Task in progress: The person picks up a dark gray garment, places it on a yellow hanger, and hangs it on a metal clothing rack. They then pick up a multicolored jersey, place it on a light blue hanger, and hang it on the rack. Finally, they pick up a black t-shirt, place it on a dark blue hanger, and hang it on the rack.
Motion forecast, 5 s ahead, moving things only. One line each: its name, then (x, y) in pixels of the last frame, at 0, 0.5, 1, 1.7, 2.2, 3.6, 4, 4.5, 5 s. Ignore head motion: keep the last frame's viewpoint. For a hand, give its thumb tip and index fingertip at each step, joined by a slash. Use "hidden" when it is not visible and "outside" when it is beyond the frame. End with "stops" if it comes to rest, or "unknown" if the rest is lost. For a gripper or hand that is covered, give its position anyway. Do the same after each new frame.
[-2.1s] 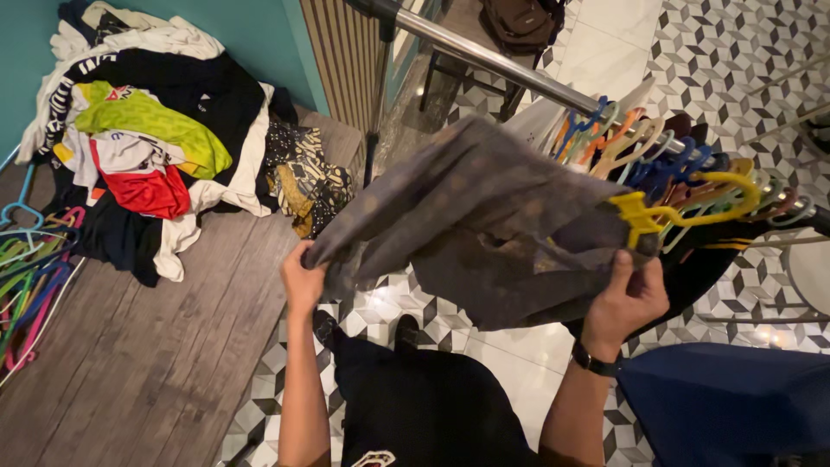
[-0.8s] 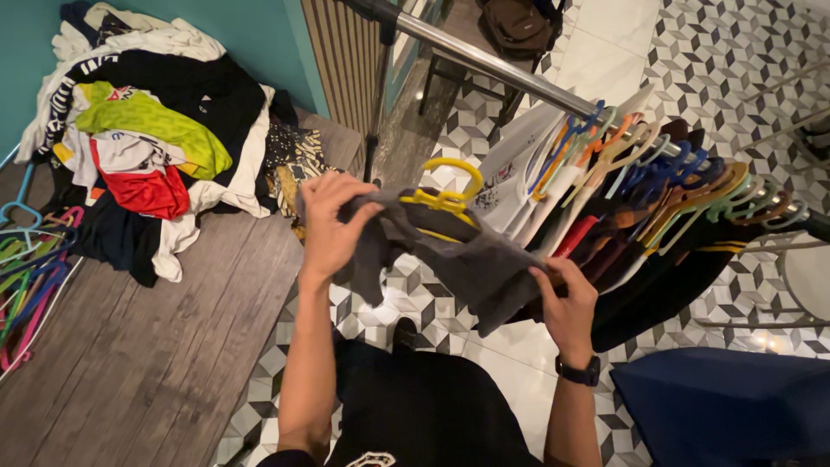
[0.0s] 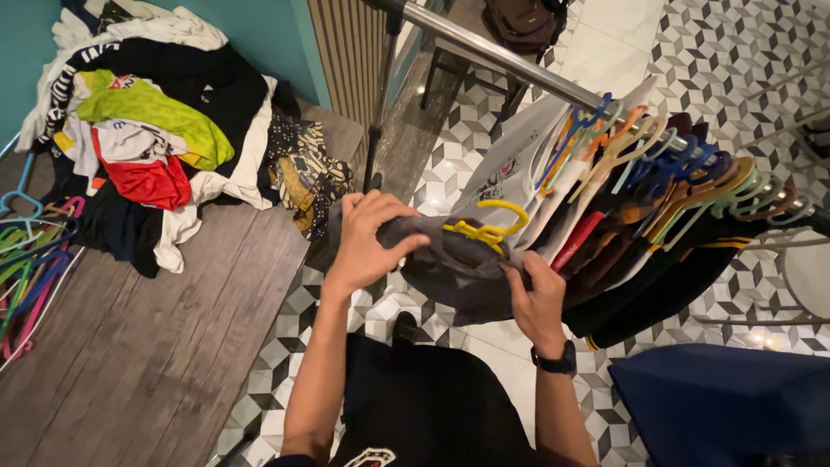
dark gray garment: (447, 259) (449, 266) (439, 261) (448, 254) (471, 233) (438, 262) (443, 266) (442, 262) (436, 268)
yellow hanger: (484, 232) (505, 236) (529, 235) (542, 235) (594, 224) (453, 220) (452, 211) (478, 233) (494, 244)
left hand: (426, 242)/(415, 222) (382, 234)/(379, 217) (358, 236)/(346, 229) (322, 244)/(326, 223) (315, 284)/(306, 267) (367, 212)/(367, 203) (366, 207)/(365, 199) (387, 215)/(387, 208) (371, 225)/(361, 212)
right hand: (506, 265)/(513, 261) (530, 271)/(538, 263) (544, 268)/(552, 269) (550, 267)/(557, 270) (584, 264)/(587, 261) (529, 284)/(536, 281) (538, 283)/(548, 271) (499, 278)/(522, 241) (510, 271)/(518, 270)

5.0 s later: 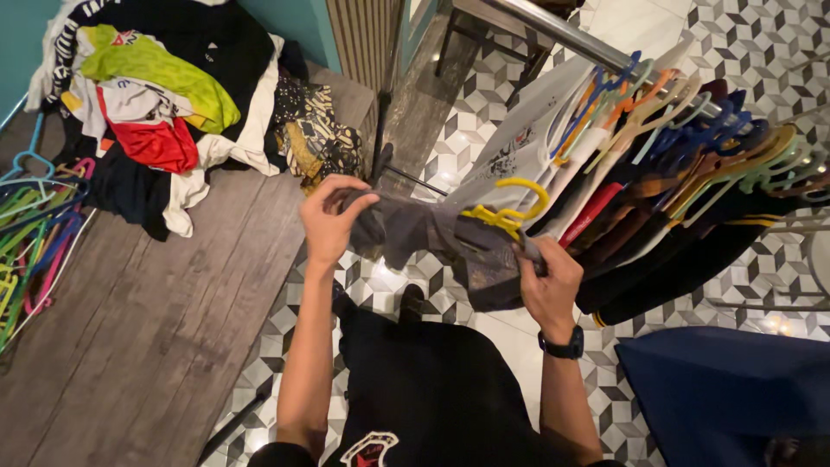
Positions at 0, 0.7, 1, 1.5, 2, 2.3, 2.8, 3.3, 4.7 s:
dark gray garment: (441, 243) (458, 241) (458, 235) (447, 233) (450, 236) (451, 230) (450, 223) (461, 193) (412, 139)
yellow hanger: (501, 218) (528, 220) (543, 215) (516, 212) (508, 223) (531, 219) (538, 215) (573, 204) (462, 135)
left hand: (374, 199)/(363, 185) (382, 215)/(372, 211) (360, 234)/(350, 218) (356, 197)/(345, 187) (369, 196)/(361, 180) (367, 206)/(361, 189) (361, 199)/(357, 180) (354, 200)/(347, 170) (416, 96)/(432, 69)
right hand: (517, 246)/(526, 245) (541, 248)/(551, 252) (552, 244)/(562, 247) (525, 238)/(539, 248) (518, 248)/(529, 251) (535, 244)/(544, 252) (538, 241)/(546, 247) (554, 227)/(556, 242) (458, 175)/(470, 178)

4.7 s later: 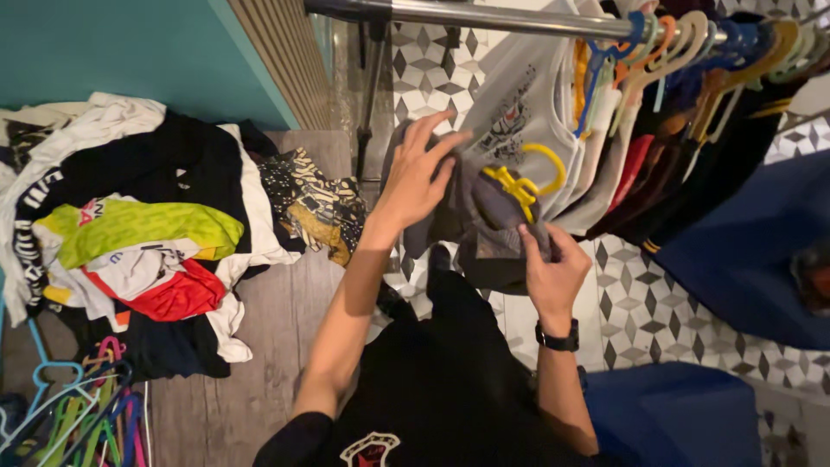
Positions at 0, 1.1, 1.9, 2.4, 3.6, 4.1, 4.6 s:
dark gray garment: (464, 210) (506, 122) (511, 106) (510, 98) (507, 108) (495, 149) (495, 149)
yellow hanger: (517, 189) (555, 85) (566, 72) (563, 66) (582, 73) stops
left hand: (451, 163)/(463, 134) (523, 30)/(533, 6) (535, 27)/(548, 14) (533, 28)/(547, 14) (522, 204)/(521, 176) (419, 256)/(418, 242) (349, 306)/(341, 289)
right hand: (526, 229)/(537, 226) (549, 149)/(563, 120) (551, 124)/(567, 101) (551, 110)/(566, 87) (553, 131)/(574, 95) (530, 216)/(548, 172) (407, 296)/(417, 250)

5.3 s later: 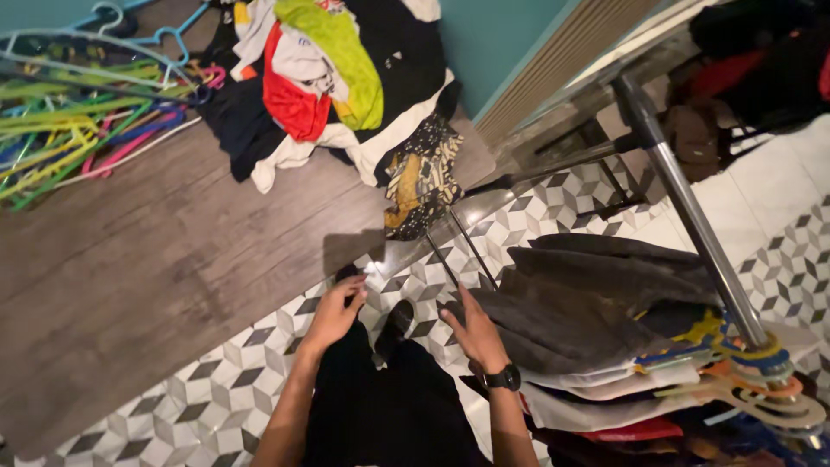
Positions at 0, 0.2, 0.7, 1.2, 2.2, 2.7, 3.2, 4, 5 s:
white, red and lime green jersey: (315, 67) (315, 67) (315, 67) (315, 67) (345, 56) (346, 62) (339, 74) (318, 87) (287, 142)
left hand: (365, 295)/(363, 278) (361, 307)/(359, 291) (293, 263)/(292, 246) (285, 222)/(284, 207) (381, 69)/(374, 35) (342, 93)/(335, 84) (332, 148)/(318, 133) (297, 124)/(280, 112) (262, 220)/(265, 206)
right hand: (444, 312)/(464, 283) (441, 318)/(455, 291) (387, 258)/(405, 229) (361, 218)/(379, 188) (377, 112)/(397, 45) (378, 122)/(399, 42) (380, 114)/(403, 46) (380, 106)/(405, 48) (377, 99)/(404, 59)

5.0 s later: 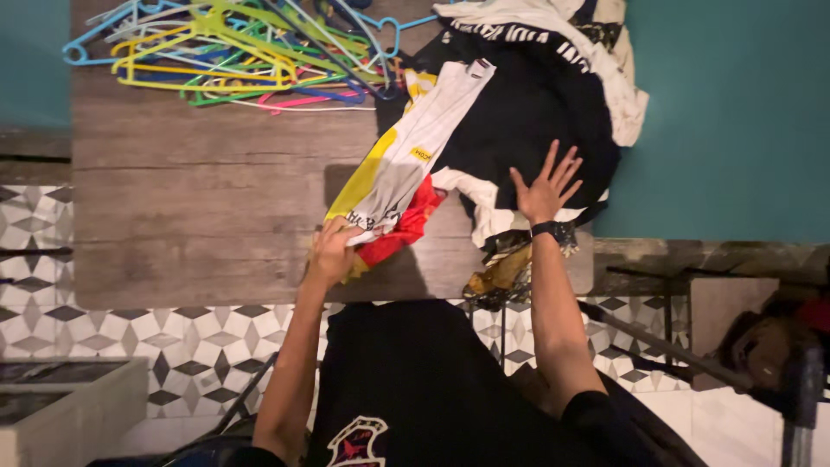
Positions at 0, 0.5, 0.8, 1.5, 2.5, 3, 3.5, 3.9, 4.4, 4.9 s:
white, red and lime green jersey: (399, 169) (347, 190) (353, 185) (307, 199) (317, 233) (296, 221) (305, 224) (307, 228) (300, 216) (308, 218)
left hand: (349, 244)/(360, 232) (307, 252)/(304, 220) (347, 261)/(350, 244) (281, 208)/(279, 191) (291, 233)/(263, 213) (309, 251)/(273, 211) (298, 250)/(260, 207) (295, 240)/(264, 209) (294, 244)/(271, 210) (259, 178)/(229, 163)
right hand: (510, 169)/(558, 143) (423, 226)/(450, 191) (390, 224)/(392, 184) (332, 288)/(331, 268) (392, 302)/(403, 270) (340, 229)/(339, 189) (380, 260)/(399, 224) (368, 264)/(373, 222) (365, 259)/(374, 219) (332, 171)/(333, 148)

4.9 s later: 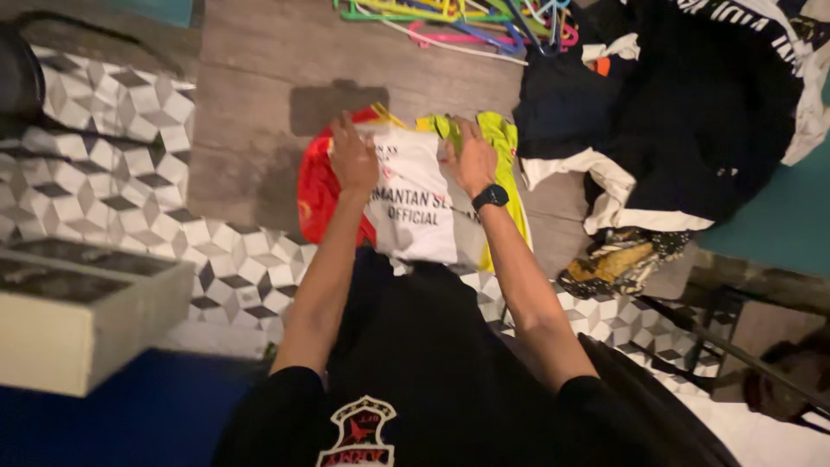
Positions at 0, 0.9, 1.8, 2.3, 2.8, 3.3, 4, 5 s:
white, red and lime green jersey: (412, 188) (414, 155) (395, 142) (392, 142) (394, 140) (405, 145) (406, 142) (403, 139)
pale blue hanger: (534, 16) (534, 16) (534, 16) (534, 16) (534, 16) (534, 16) (534, 16) outside
left hand: (371, 136)/(346, 115) (404, 131)/(384, 75) (368, 158)/(341, 88) (367, 159)/(337, 89) (370, 157)/(340, 88) (359, 145)/(332, 93) (373, 111)/(359, 71) (368, 115)/(355, 74)
right hand: (449, 144)/(456, 120) (483, 113)/(526, 78) (493, 127)/(508, 117) (566, 114)/(590, 116) (489, 140)/(503, 120) (434, 152)/(471, 121) (458, 144)/(480, 119) (574, 3)/outside

